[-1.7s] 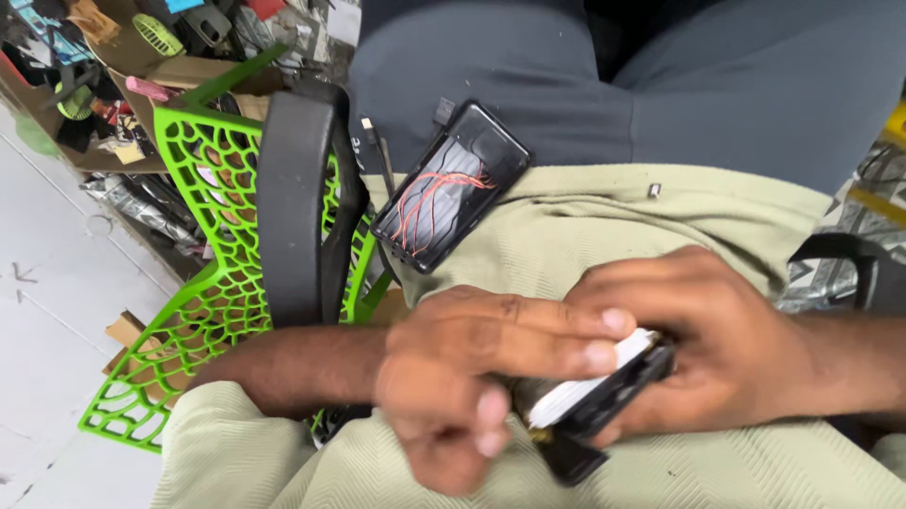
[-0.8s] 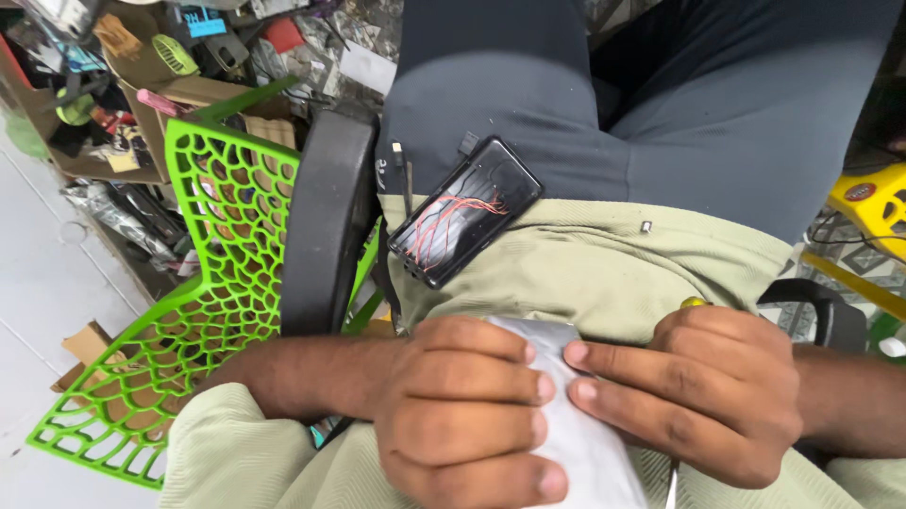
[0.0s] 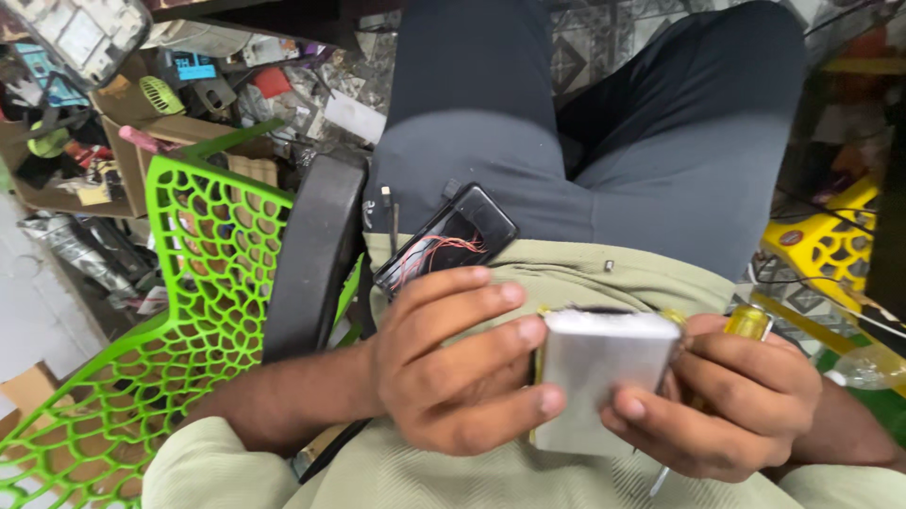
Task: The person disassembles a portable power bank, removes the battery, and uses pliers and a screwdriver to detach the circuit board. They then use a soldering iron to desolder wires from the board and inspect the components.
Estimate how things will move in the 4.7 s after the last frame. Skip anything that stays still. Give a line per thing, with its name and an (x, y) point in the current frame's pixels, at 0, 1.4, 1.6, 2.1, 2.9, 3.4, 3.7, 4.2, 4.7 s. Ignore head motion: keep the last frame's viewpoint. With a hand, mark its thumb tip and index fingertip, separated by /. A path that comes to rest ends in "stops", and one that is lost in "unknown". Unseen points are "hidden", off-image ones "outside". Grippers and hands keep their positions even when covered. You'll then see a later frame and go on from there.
silver battery with black cover panel: (602, 382) (632, 384) (607, 369) (555, 284) (569, 290) (429, 140) (472, 158) (467, 219) (499, 197)
yellow-handled screwdriver: (736, 346) (751, 325) (737, 315) (725, 332) (706, 355) (758, 273) (751, 264) (699, 203) hidden
left hand: (535, 372)/(558, 404) (530, 359)/(545, 324) (570, 377)/(592, 330) (554, 342)/(570, 315) (548, 332)/(574, 303) (380, 134)/(407, 114) (430, 146)/(440, 105) (412, 101)/(490, 183) (474, 102)/(510, 155)
right hand: (653, 352)/(601, 396) (640, 356)/(630, 406) (627, 322)/(640, 376) (644, 350)/(671, 349) (599, 367)/(624, 364) (794, 266)/(797, 181) (734, 237)/(742, 194) (727, 153)/(728, 130) unknown

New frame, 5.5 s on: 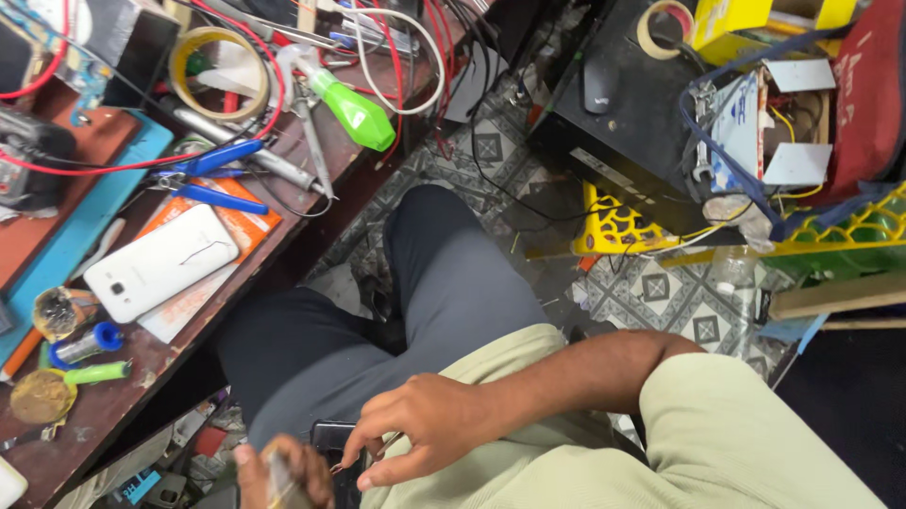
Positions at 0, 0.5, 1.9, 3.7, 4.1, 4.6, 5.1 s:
silver battery with black cover panel: (283, 481) hidden (496, 133) hidden hidden hidden hidden
black power bank case with wires and circuit board: (337, 455) (337, 455) (337, 455) (337, 455) (334, 460) (300, 423) (389, 423)
small black plastic end cover: (306, 429) (306, 429) (306, 429) (306, 429) (314, 434) (245, 395) (323, 389)
left hand: (226, 455)/(298, 453) (238, 438)/(300, 446) (316, 470)/(303, 447) (310, 451)/(292, 440) (341, 479)/(303, 462) (310, 436)/(294, 401) (319, 450)/(311, 387)
right hand: (371, 490)/(358, 466) (363, 481)/(354, 464) (499, 152)/(498, 136) unknown

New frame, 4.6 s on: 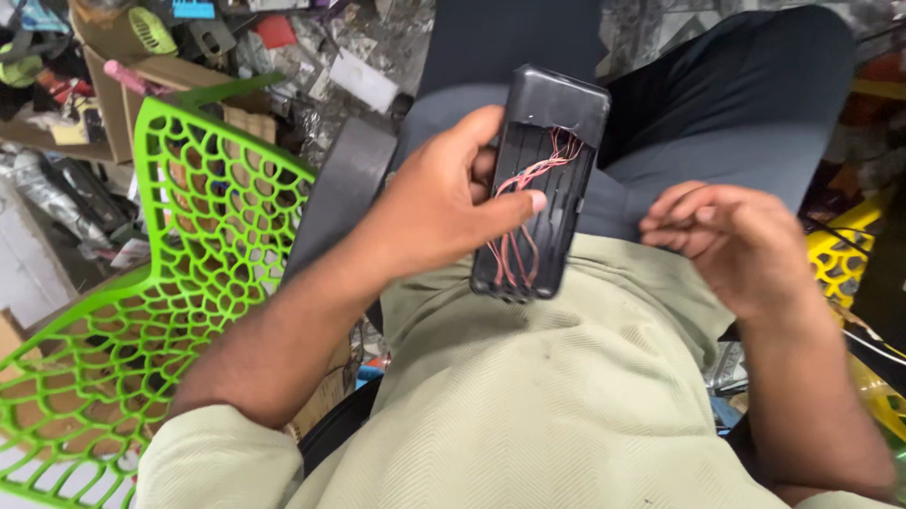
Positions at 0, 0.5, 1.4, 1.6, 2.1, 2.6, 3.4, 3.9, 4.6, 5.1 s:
black power bank case with wires and circuit board: (541, 184) (598, 271) (639, 301) (638, 301) (648, 301) (661, 294) (605, 325) (564, 330) (610, 261) (522, 190)
small black plastic end cover: (559, 99) (595, 178) (589, 208) (591, 206) (596, 207) (597, 204) (593, 251) (606, 256) (620, 186) (510, 92)
left hand: (536, 207)/(539, 147) (565, 246)/(558, 149) (560, 238)/(560, 202) (558, 241)/(562, 203) (561, 251)/(568, 210) (569, 264)/(562, 203) (612, 296)/(590, 206) (596, 269)/(623, 200) (612, 224)/(599, 118) (405, 74)/(582, 62)
right hand: (698, 204)/(671, 208) (630, 230)/(612, 272) (635, 238)/(606, 270) (639, 236)/(611, 271) (663, 222)/(621, 260) (673, 205)/(624, 245) (625, 341)/(643, 332) (565, 347)/(569, 321) (627, 273)/(595, 269) (683, 174)/(654, 182)

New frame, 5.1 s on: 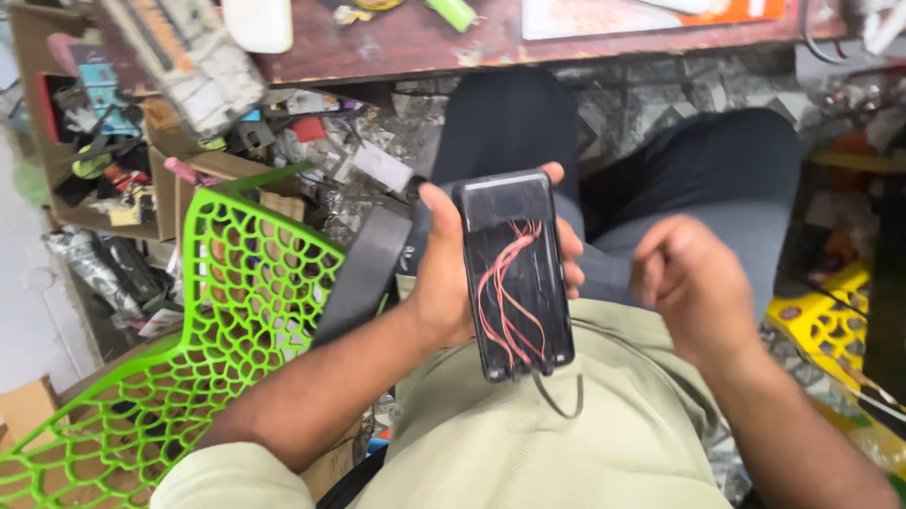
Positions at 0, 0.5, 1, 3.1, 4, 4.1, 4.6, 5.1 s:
black power bank case with wires and circuit board: (515, 276) (457, 240) (469, 243) (475, 261) (484, 261) (485, 260) (490, 275) (487, 291)
blue-handled cutting pliers: hidden hidden hidden hidden (541, 211) (545, 211) (537, 220) (529, 250)
small black plastic end cover: (504, 198) (438, 161) (458, 163) (477, 170) (454, 176) (454, 177) (465, 201) (480, 253)
left hand: (421, 190)/(561, 173) (337, 157)/(493, 138) (374, 150)/(508, 139) (425, 199)/(492, 121) (433, 235)/(458, 140) (443, 243)/(458, 144) (508, 285)/(462, 168) (539, 332)/(469, 231)
right hand: (662, 254)/(639, 260) (651, 231)/(639, 176) (623, 218)/(609, 189) unknown

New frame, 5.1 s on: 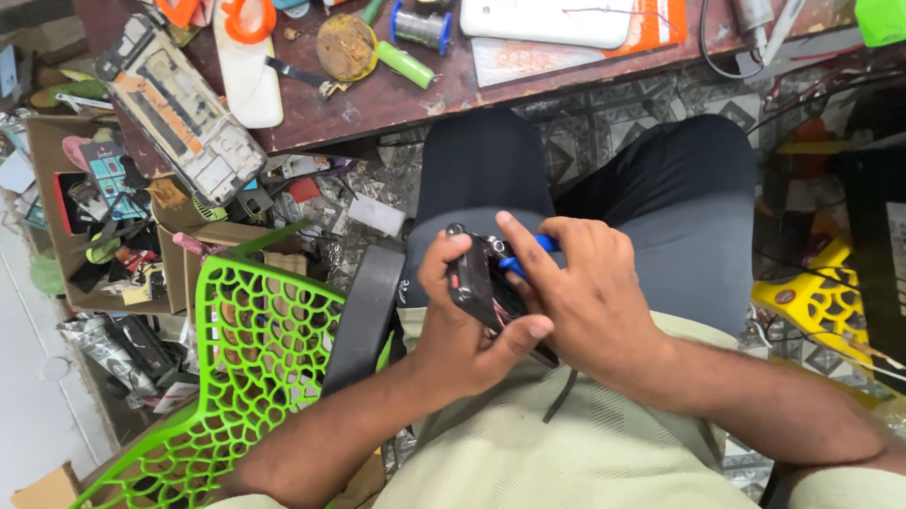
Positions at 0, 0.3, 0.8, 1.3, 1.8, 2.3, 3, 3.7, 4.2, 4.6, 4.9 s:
black power bank case with wires and circuit board: (488, 294) (482, 292) (483, 310) (446, 268) (470, 311) (475, 317) (477, 316) (477, 317) (483, 324) (482, 327) (475, 318)
blue-handled cutting pliers: (521, 254) (510, 264) (539, 276) (694, 220) (602, 288) (614, 276) (616, 249) (659, 322) (512, 359) (551, 387) (580, 399)
small black plastic end cover: (477, 262) (465, 266) (489, 268) (687, 169) (597, 211) (597, 204) hidden hidden hidden hidden hidden
left hand: (541, 326)/(465, 243) (508, 307)/(462, 226) (506, 314)/(487, 219) (454, 245)/(411, 168) (466, 313)/(491, 200) (464, 326)/(505, 219) (466, 325)/(508, 223) (424, 273)/(511, 219) (420, 279)/(529, 235) (415, 260)/(535, 247) (400, 252)/(522, 232)
right hand: (515, 282)/(503, 218) (510, 290)/(504, 229) (537, 300)/(528, 242) (658, 231)/(684, 179) (618, 273)/(570, 274) (627, 252)/(582, 261) (623, 244)/(591, 214) (591, 316)/(610, 290) (494, 359)/(459, 357) (505, 357)/(503, 408) (543, 364)/(537, 423)

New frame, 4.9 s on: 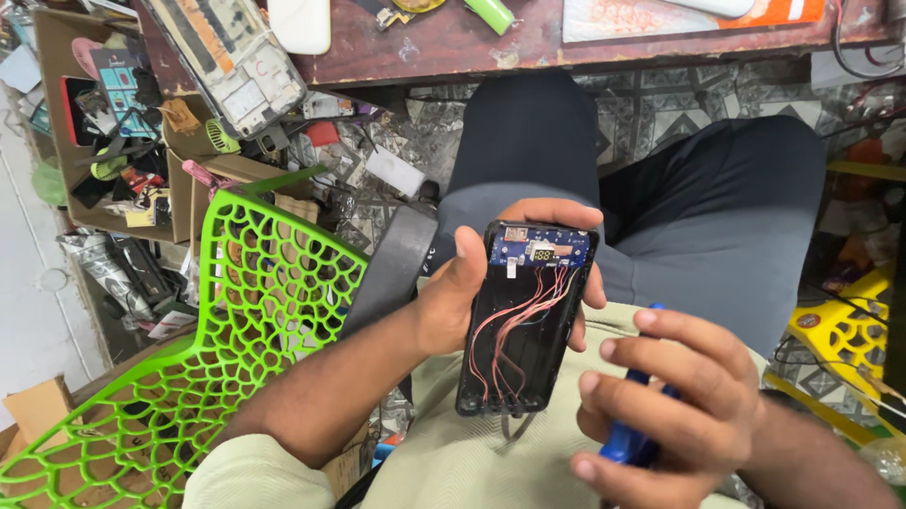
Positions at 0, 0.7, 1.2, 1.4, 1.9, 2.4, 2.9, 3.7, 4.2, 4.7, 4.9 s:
black power bank case with wires and circuit board: (525, 318) (521, 333) (510, 334) (506, 337) (507, 300) (504, 291) (509, 290) (508, 285) (507, 284) (519, 309) (518, 314)
blue-handled cutting pliers: (630, 424) (716, 91) outside stops
blue precision screwdriver: hidden outside outside outside outside (725, 304) (708, 308) (659, 312) (682, 269) (676, 303) (685, 334)
left hand: (457, 234)/(588, 227) (457, 263)/(579, 239) (451, 257)/(576, 234) (451, 251)/(576, 227) (431, 213)/(570, 171) (409, 241)/(558, 156) (416, 246)/(562, 160) (423, 248)/(569, 158) (440, 254)/(568, 160) (461, 258)/(574, 187) (470, 246)/(576, 194)
right hand: (589, 377)/(584, 447) (667, 142)/(673, 68) outside outside outside (700, 281)/outside (673, 281)/outside (639, 290)/(717, 371) (613, 276)/(775, 309) (615, 265)/(719, 288) (624, 280)/(678, 288)

